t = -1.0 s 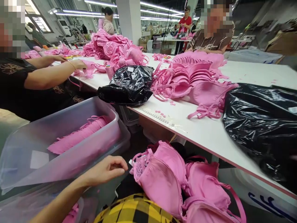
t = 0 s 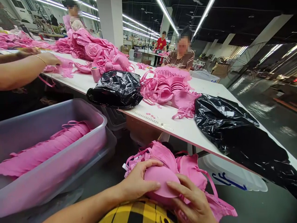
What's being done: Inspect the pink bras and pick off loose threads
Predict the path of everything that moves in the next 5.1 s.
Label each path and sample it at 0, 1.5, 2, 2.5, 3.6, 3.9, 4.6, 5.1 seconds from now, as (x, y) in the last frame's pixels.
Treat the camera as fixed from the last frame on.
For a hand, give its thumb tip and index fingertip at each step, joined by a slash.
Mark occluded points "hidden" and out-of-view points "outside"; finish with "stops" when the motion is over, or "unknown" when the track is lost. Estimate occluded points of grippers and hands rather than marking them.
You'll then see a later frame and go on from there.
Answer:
pink bra with lace trim: (181, 195) (181, 195) (181, 195) (181, 195) (169, 184) (168, 180) (163, 185) (167, 184)
pink oval foam bra pad: (162, 181) (151, 187) (154, 184) (151, 189) hidden hidden hidden hidden
left hand: (159, 189)/(163, 166) (153, 197)/(160, 188) (152, 181)/(152, 183) (150, 187)/(157, 189) (133, 180)/(137, 177) (134, 186)/(136, 183) (138, 182)/(144, 184) (138, 178)/(146, 179)
right hand: (174, 195)/(167, 184) (160, 184)/(157, 182) (155, 186)/(152, 176) (154, 184)/(150, 182) (148, 174)/(148, 180) (147, 173)/(149, 182) (150, 165)/(149, 171) (153, 173)/(150, 178)

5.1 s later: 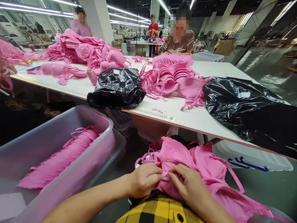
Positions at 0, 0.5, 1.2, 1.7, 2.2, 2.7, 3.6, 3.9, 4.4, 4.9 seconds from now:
pink bra with lace trim: (188, 181) (194, 185) (193, 184) (191, 184) (195, 186) (195, 191) (195, 188) (197, 187) (190, 181) (194, 185)
left hand: (156, 180)/(165, 181) (163, 183)/(169, 182) (161, 179)/(168, 177) (162, 178)/(168, 180) (167, 180)/(170, 182) (169, 182)/(169, 186) (168, 180)/(173, 183) (168, 181)/(175, 190) (169, 173)/(171, 169) (168, 171)/(171, 173)
right hand: (171, 172)/(169, 178) (169, 171)/(170, 180) (171, 176)/(166, 176) (173, 178)/(175, 183) (170, 178)/(172, 188) (173, 166)/(174, 172) (184, 172)/(179, 167) (176, 163)/(178, 171) (176, 172)/(170, 174) (175, 173)/(166, 171)

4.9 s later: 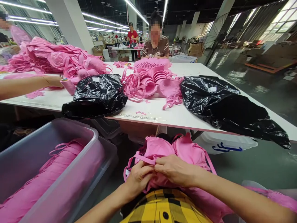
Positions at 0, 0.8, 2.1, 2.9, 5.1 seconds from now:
pink bra with lace trim: (176, 180) (179, 188) (179, 192) (181, 185) (178, 190)
left hand: (155, 172)/(158, 173) (161, 191)/(157, 189) (161, 195)/(164, 198) (154, 178)/(161, 179) (165, 194)/(157, 181)
right hand: (162, 172)/(153, 173) (158, 188)/(157, 193) (176, 177)/(171, 166) (166, 165)/(165, 165) (167, 193)/(164, 197)

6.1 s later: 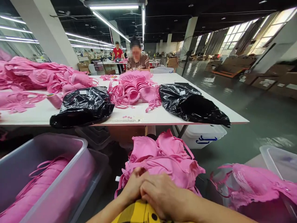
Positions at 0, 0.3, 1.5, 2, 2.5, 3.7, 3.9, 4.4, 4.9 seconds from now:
pink bra with lace trim: (167, 170) (163, 173) (159, 165) (157, 167) (160, 168) (163, 162) (161, 160) (160, 161) (159, 162)
left hand: (153, 172)/(150, 174) (149, 168)/(148, 168) unknown
right hand: (146, 192)/(146, 198) (163, 160)/(161, 152) (159, 160)/(163, 164) (157, 162)/(153, 159) (159, 166)/(156, 163) (154, 147)/(148, 148) (162, 162)/(156, 152) (163, 157)/(165, 162) (159, 150)/(163, 154)

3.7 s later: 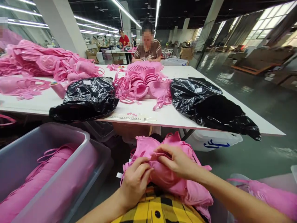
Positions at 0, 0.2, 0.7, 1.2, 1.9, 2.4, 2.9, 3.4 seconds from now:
pink bra with lace trim: (171, 176) (168, 171) (166, 172) (165, 172) (167, 181) (167, 182) stops
left hand: (150, 168)/(153, 169) (143, 162)/(145, 165) (141, 165)/(143, 167) (143, 162)/(142, 168) (154, 170)/(151, 177) (160, 188)/(155, 166) (160, 194)/(154, 165) (158, 189)/(152, 165)
right hand: (160, 156)/(153, 155) (168, 173)/(162, 159) (170, 166)/(172, 173) (165, 158)/(170, 164) (166, 168)/(164, 172) (166, 169)/(169, 175) (169, 172)/(171, 177) (169, 173)/(170, 176)

